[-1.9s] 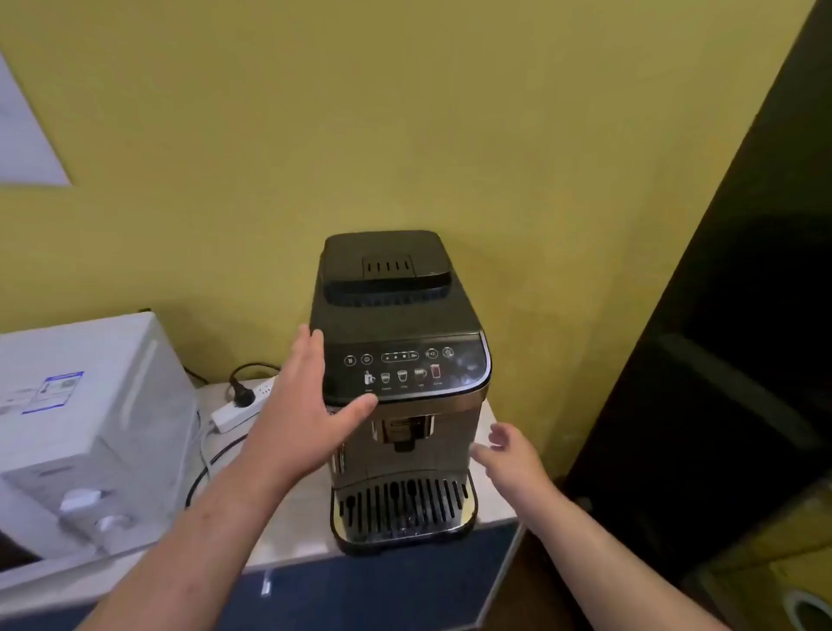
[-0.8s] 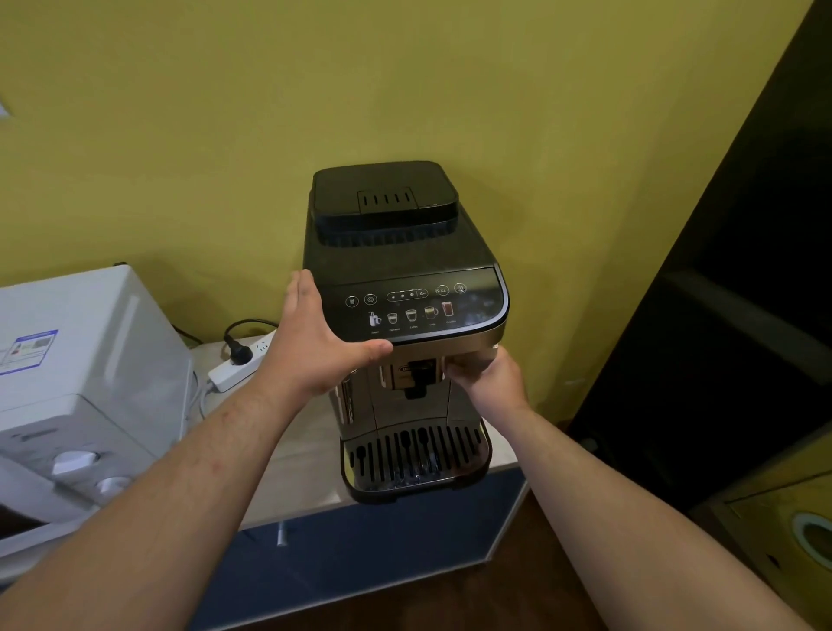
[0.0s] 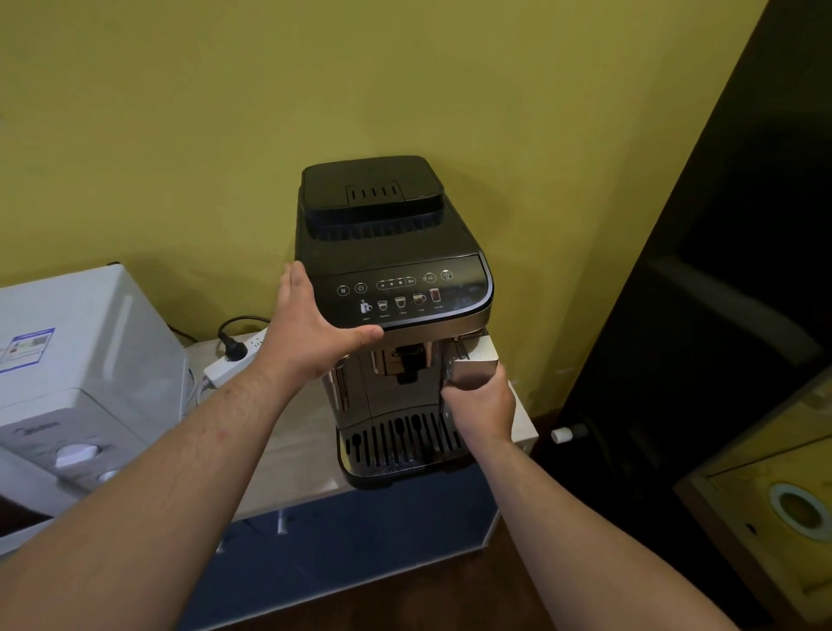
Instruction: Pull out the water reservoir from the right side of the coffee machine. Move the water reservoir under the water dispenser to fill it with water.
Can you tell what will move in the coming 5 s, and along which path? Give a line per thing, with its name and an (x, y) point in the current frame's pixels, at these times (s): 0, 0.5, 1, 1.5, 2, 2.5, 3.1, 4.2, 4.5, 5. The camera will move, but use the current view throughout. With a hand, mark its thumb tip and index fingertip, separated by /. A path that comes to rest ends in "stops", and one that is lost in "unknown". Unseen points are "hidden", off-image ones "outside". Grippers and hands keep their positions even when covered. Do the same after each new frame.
clear water reservoir with silver front: (468, 371) (478, 386) (486, 411) (513, 440) (584, 481) (672, 468) (691, 422) (603, 341) (604, 337) (633, 363)
long clear reservoir lid: hidden (473, 350) (480, 372) (505, 400) (579, 427) (654, 406) (678, 370) (496, 375) (490, 370) (494, 383)
left hand: (382, 328)/(303, 259) (379, 326)/(295, 258) (380, 326)/(298, 257) (380, 327)/(300, 259) (459, 372)/(447, 375) (663, 422)/(645, 430) (664, 372)/(665, 386) (511, 382)/(467, 363) (503, 383)/(464, 366) (528, 314)/(531, 323)
right hand: (443, 388)/(473, 367) (454, 426)/(484, 401) (464, 478)/(502, 440) (510, 558)/(546, 515) (603, 618)/(657, 561) (699, 594)/(738, 500) (736, 536)/(752, 449) (629, 402)/(653, 362) (629, 396)/(654, 357) (696, 427)/(715, 374)

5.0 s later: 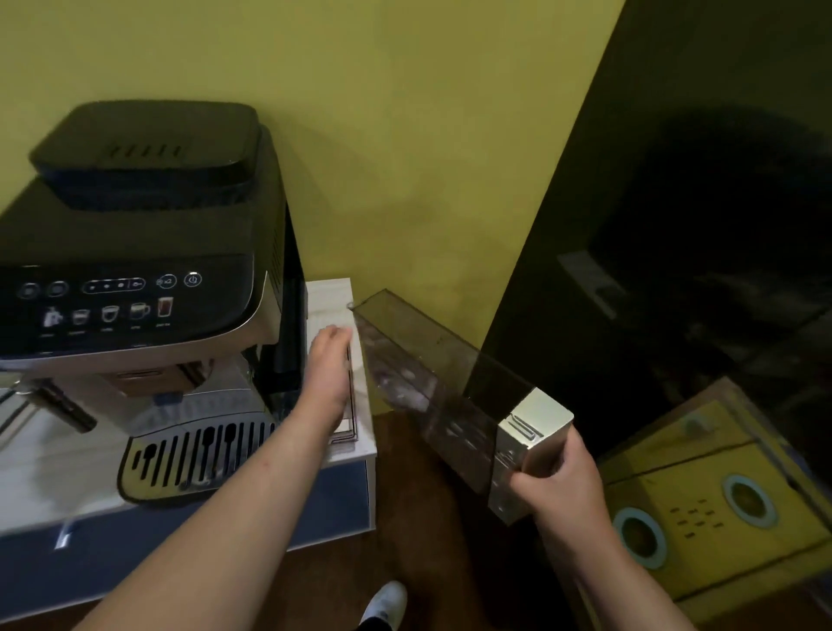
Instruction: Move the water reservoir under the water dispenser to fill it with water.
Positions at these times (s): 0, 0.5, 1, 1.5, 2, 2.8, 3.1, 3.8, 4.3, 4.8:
clear water reservoir with silver front: (449, 397) (503, 562) outside outside outside outside outside outside outside outside
left hand: (354, 323)/(364, 332) (326, 406)/(372, 404) (355, 542)/(405, 526) outside outside outside outside outside outside outside
right hand: (498, 479)/(527, 422) outside/(648, 539) outside unknown

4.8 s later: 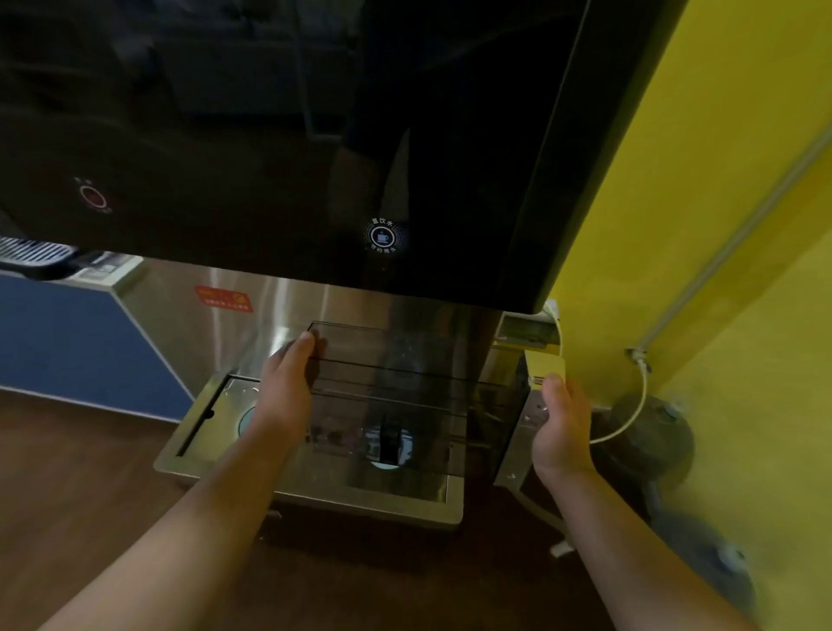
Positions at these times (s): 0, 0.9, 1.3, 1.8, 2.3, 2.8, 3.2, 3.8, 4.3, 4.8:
clear water reservoir with silver front: (422, 403) (425, 382) (421, 376) (416, 371) (416, 365) stops
left hand: (306, 338)/(326, 343) (402, 334)/(375, 234) (374, 318)/(338, 241) (303, 319)/(313, 318) (303, 315)/(308, 309) (306, 316)/(311, 310) (306, 314)/(315, 309) (305, 312)/(316, 309) (304, 313)/(312, 311) (306, 316)/(320, 311)
right hand: (542, 379)/(532, 388) (532, 345)/(519, 361) (534, 347)/(533, 366) (533, 342)/(529, 362) (533, 336)/(527, 357) stops

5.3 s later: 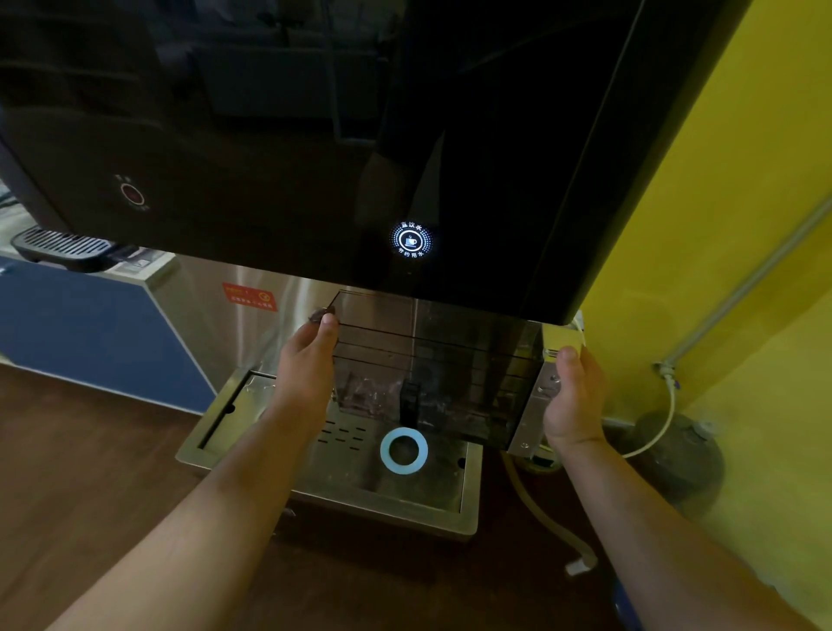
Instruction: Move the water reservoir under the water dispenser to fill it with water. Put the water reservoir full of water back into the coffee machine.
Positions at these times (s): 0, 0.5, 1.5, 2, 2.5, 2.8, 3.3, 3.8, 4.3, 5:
clear water reservoir with silver front: (439, 372) (439, 372) (438, 372) (435, 373) (434, 375) (436, 377) (434, 376) (421, 420) (272, 468) outside
left hand: (328, 317)/(333, 313) (328, 317)/(336, 313) (329, 317)/(341, 311) (324, 314)/(348, 330) (399, 332)/(391, 258) (407, 313)/(399, 233) (307, 334)/(296, 332) (298, 366)/(317, 364) (110, 433)/(127, 418) outside
right hand: (565, 349)/(548, 360) (562, 345)/(545, 363) (560, 346)/(554, 368) (556, 343)/(552, 364) (549, 346)/(544, 361) (552, 349)/(546, 363) (557, 351)/(552, 364) (545, 385)/(528, 391) (405, 421)/(395, 419) (64, 391)/(100, 385)

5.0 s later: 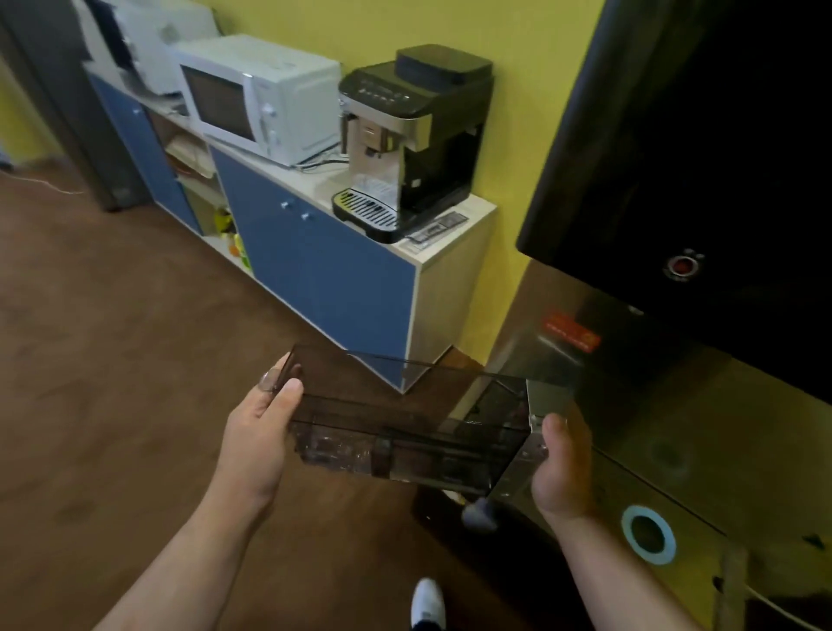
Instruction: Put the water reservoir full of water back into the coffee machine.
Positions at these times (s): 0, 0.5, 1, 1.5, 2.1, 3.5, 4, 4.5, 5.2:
clear water reservoir with silver front: (416, 423) (343, 301) (339, 227) (338, 176) (343, 159) (350, 173) (347, 169) (345, 168) (334, 156)
long clear reservoir lid: (435, 229) (435, 229) (435, 229) (435, 229) (435, 229) (435, 221) (460, 201) (438, 141) (329, 125)
left hand: (297, 381)/(307, 356) (247, 272)/(256, 257) (266, 205)/(274, 190) (288, 161)/(291, 147) (298, 148)/(303, 136) (316, 160)/(313, 138) (318, 155)/(317, 136) (317, 156)/(315, 136) (313, 133)/(313, 138)
right hand: (539, 416)/(520, 403) (432, 291)/(428, 284) (410, 211)/(408, 218) (394, 172)/(399, 179) (394, 160)/(397, 154) (433, 227)/(430, 228) (462, 209)/(462, 215) (437, 154)/(439, 153) (342, 129)/(342, 132)

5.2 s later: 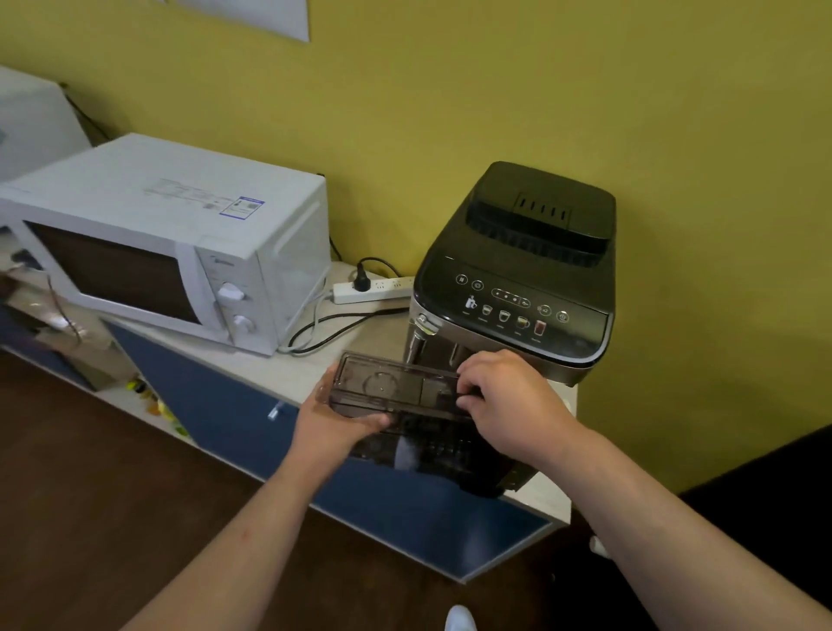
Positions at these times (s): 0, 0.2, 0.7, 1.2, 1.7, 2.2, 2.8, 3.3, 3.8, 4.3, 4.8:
clear water reservoir with silver front: (435, 436) (432, 437) (433, 435) (438, 426) (438, 428) (446, 427) (473, 468) (491, 531) (534, 596) (544, 539) (540, 524)
long clear reservoir lid: (426, 390) (423, 389) (424, 397) (432, 400) (431, 403) (435, 402) (467, 434) (505, 487) (556, 542) (562, 494) (558, 479)
left hand: (400, 420)/(358, 371) (396, 425)/(361, 377) (388, 426)/(364, 374) (382, 430)/(362, 377) (381, 432)/(362, 380) (383, 403)/(359, 361) (410, 413)/(398, 373) (440, 423)/(436, 399) (580, 591)/(587, 502) (564, 523)/(589, 474) (555, 498)/(590, 463)
right hand: (455, 395)/(455, 400) (449, 392)/(450, 399) (447, 398)/(448, 405) (513, 436)/(528, 382) (533, 462)/(540, 402) (538, 472)/(523, 418) (569, 563)/(562, 486) outside/(583, 621) outside outside (491, 611)/(551, 607)

